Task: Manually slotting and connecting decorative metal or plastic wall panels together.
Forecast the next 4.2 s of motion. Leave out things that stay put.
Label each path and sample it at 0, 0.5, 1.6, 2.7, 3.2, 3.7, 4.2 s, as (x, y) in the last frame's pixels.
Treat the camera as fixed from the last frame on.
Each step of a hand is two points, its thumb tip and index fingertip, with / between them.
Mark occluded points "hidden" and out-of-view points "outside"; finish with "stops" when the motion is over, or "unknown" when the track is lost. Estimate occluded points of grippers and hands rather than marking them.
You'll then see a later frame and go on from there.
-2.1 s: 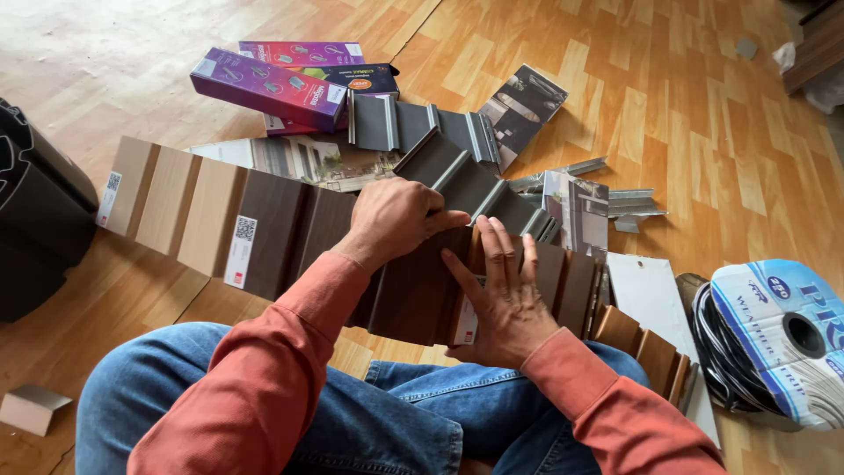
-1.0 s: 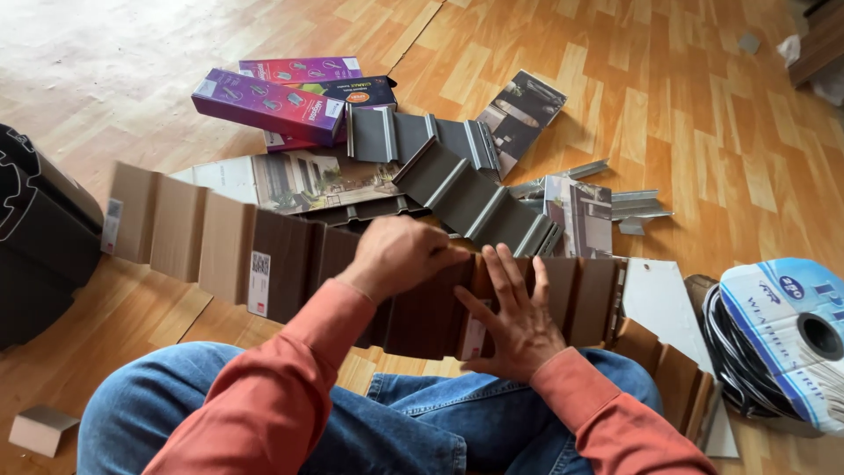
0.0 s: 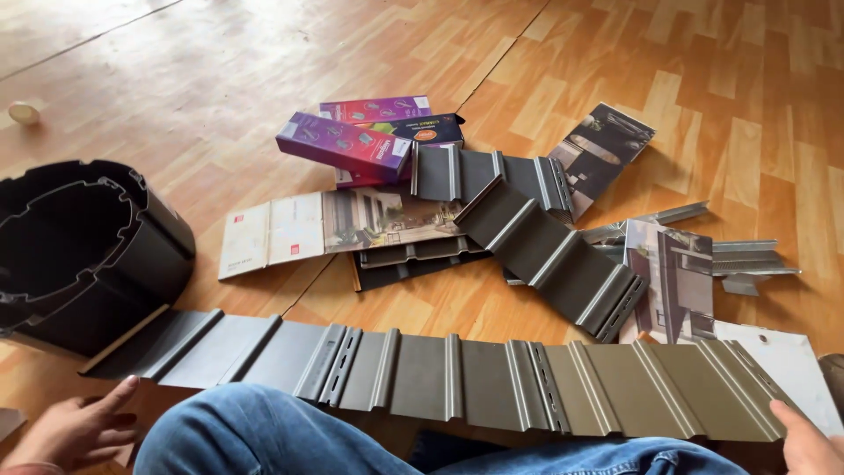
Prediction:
long strip of joined wood-look panels: (442, 379) (458, 379) (280, 240) (255, 246) (254, 267) (256, 277) (262, 286)
orange-brown wood-look panel: outside outside outside (596, 406) (605, 407) (619, 410) (593, 385)
left hand: (130, 375)/(127, 407) (197, 341)/(199, 352) (456, 362)/(476, 356) (479, 355)/(467, 333) (475, 340)/(474, 338) (472, 349)/(478, 352) (471, 363)/(476, 365)
right hand: (815, 402)/(820, 418) (771, 399)/(769, 400) (500, 399)/(489, 399) (588, 389)/(565, 372) (541, 347)/(536, 338) (561, 364)/(560, 358) (570, 368)/(569, 368)

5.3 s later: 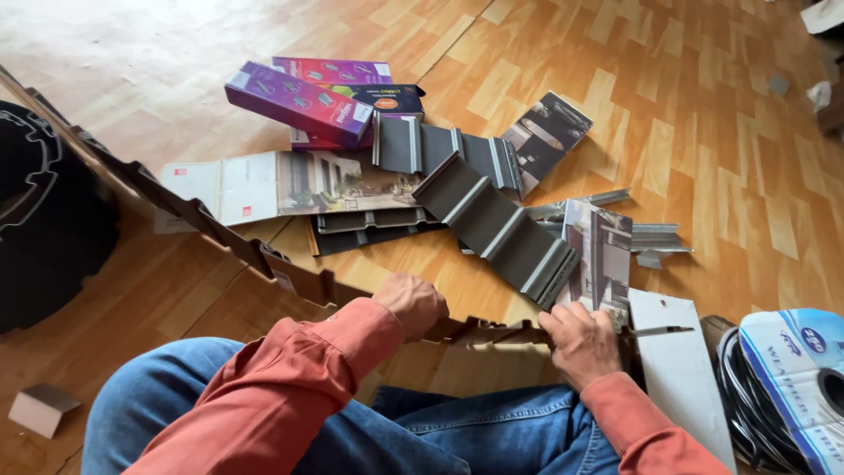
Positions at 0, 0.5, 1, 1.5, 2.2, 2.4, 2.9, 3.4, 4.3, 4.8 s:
long strip of joined wood-look panels: (218, 237) (221, 229) (224, 237) (222, 238) (233, 232) (234, 237) (233, 234) (186, 217) (250, 222) (236, 229)
orange-brown wood-look panel: (567, 336) (566, 333) (572, 340) (610, 360) (596, 355) (586, 364) (584, 365) (558, 368) (602, 394) (614, 413)
left hand: (422, 312)/(430, 316) (407, 317)/(420, 314) (458, 323)/(459, 315) (460, 329)/(459, 319) (464, 324)/(461, 316) (461, 319)/(466, 313) (451, 322)/(467, 313) (333, 214)/(331, 183) unknown
right hand: (563, 331)/(545, 321) (565, 341)/(547, 319) (536, 328)/(525, 304) (551, 332)/(546, 321) (553, 320)/(533, 312) (542, 335)/(524, 322) (539, 335)/(522, 323) (604, 359)/(646, 324) (686, 374)/(692, 384) (697, 393)/(699, 412)

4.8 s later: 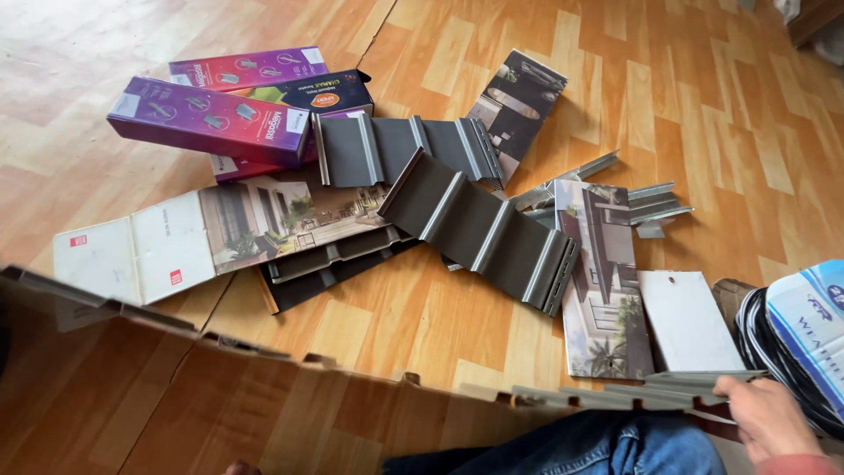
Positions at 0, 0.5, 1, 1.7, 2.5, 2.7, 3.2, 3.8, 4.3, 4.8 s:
long strip of joined wood-look panels: (152, 323) (115, 384) (117, 460) (120, 446) (88, 464) (79, 472) outside outside outside (78, 469)
orange-brown wood-look panel: (626, 398) (633, 396) (588, 340) (546, 341) (515, 342) (521, 336) (505, 341) (515, 342) (501, 341) (497, 327)
right hand: (719, 382)/(724, 402) (723, 354)/(714, 338) (602, 254)/(588, 216) (464, 318)/(453, 307) (450, 312)/(461, 306) (450, 302)/(463, 300) (444, 293)/(464, 291) (461, 303)/(470, 284) (466, 286)/(472, 281) (485, 290)/(474, 276)

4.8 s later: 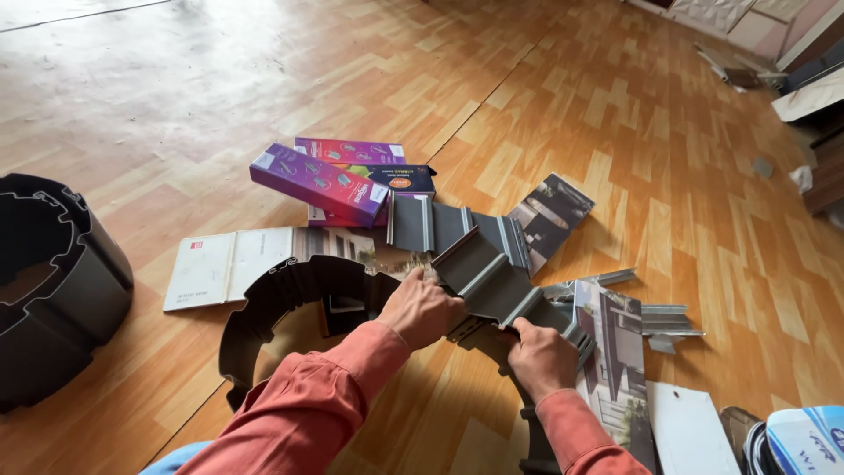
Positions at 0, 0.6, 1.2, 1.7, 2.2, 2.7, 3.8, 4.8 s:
long strip of joined wood-look panels: (237, 363) (243, 364) (237, 367) (241, 372) (233, 368) (236, 360) (239, 368) (220, 357)
orange-brown wood-look panel: (521, 385) (520, 397) (529, 400) (529, 408) (530, 411) (537, 418) (527, 346) (557, 307)
left hand: (447, 310)/(451, 316) (445, 318)/(451, 315) (447, 308)/(452, 306) (454, 315)/(467, 310) (451, 313)/(459, 317) (450, 304)/(460, 313) (283, 309)/(264, 287) (182, 281)/(181, 260)
right hand: (517, 338)/(510, 326) (514, 348)/(511, 345) (525, 345)/(517, 323) (507, 342)/(499, 334) (508, 346)/(499, 337) (511, 347)/(502, 341) (512, 421)/(533, 377) (540, 389)/(567, 338)

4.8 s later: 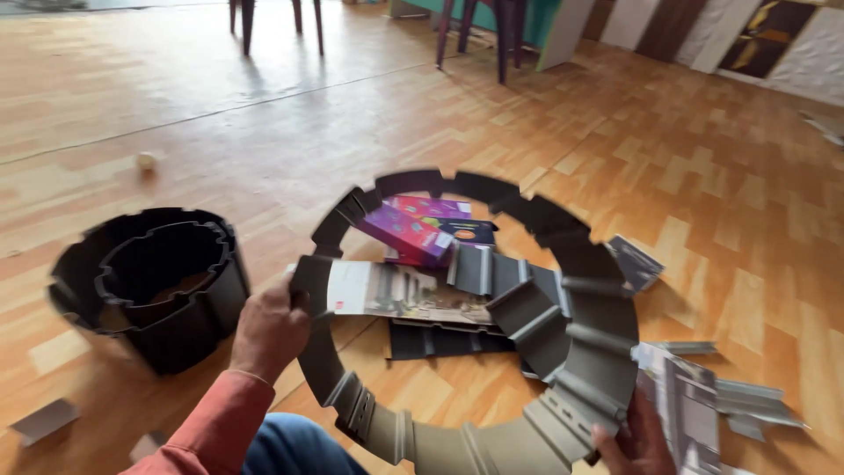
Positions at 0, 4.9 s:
long strip of joined wood-look panels: (323, 363) (361, 344)
left hand: (306, 301)/(306, 287) outside/(421, 346)
right hand: (595, 432)/(622, 384) outside

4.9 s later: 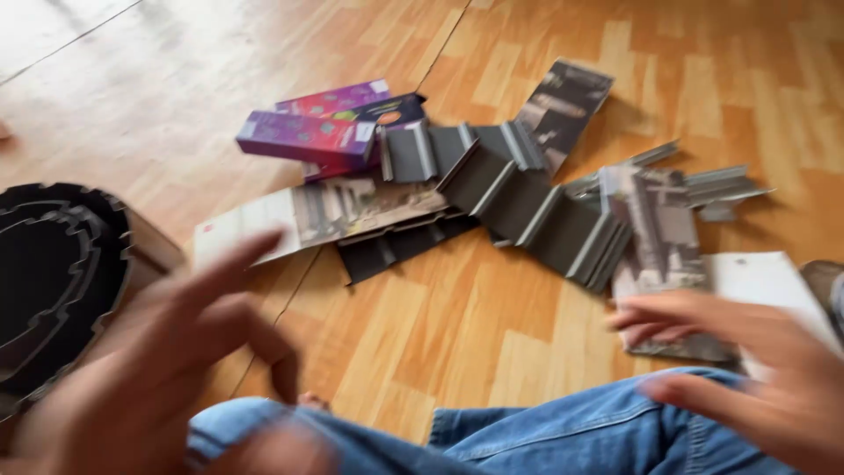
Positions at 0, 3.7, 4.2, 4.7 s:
dark olive-grey ribbed panel: (534, 216) hidden hidden (423, 289)
long unfolded brochure: (303, 215) (304, 169) (342, 154) (378, 228)
black ribbed panel: (396, 227) (396, 227) (386, 189) (365, 202)
left hand: (323, 411)/(270, 235) (373, 205)/(370, 184) (377, 162)/(367, 166) (339, 212)/(320, 195)

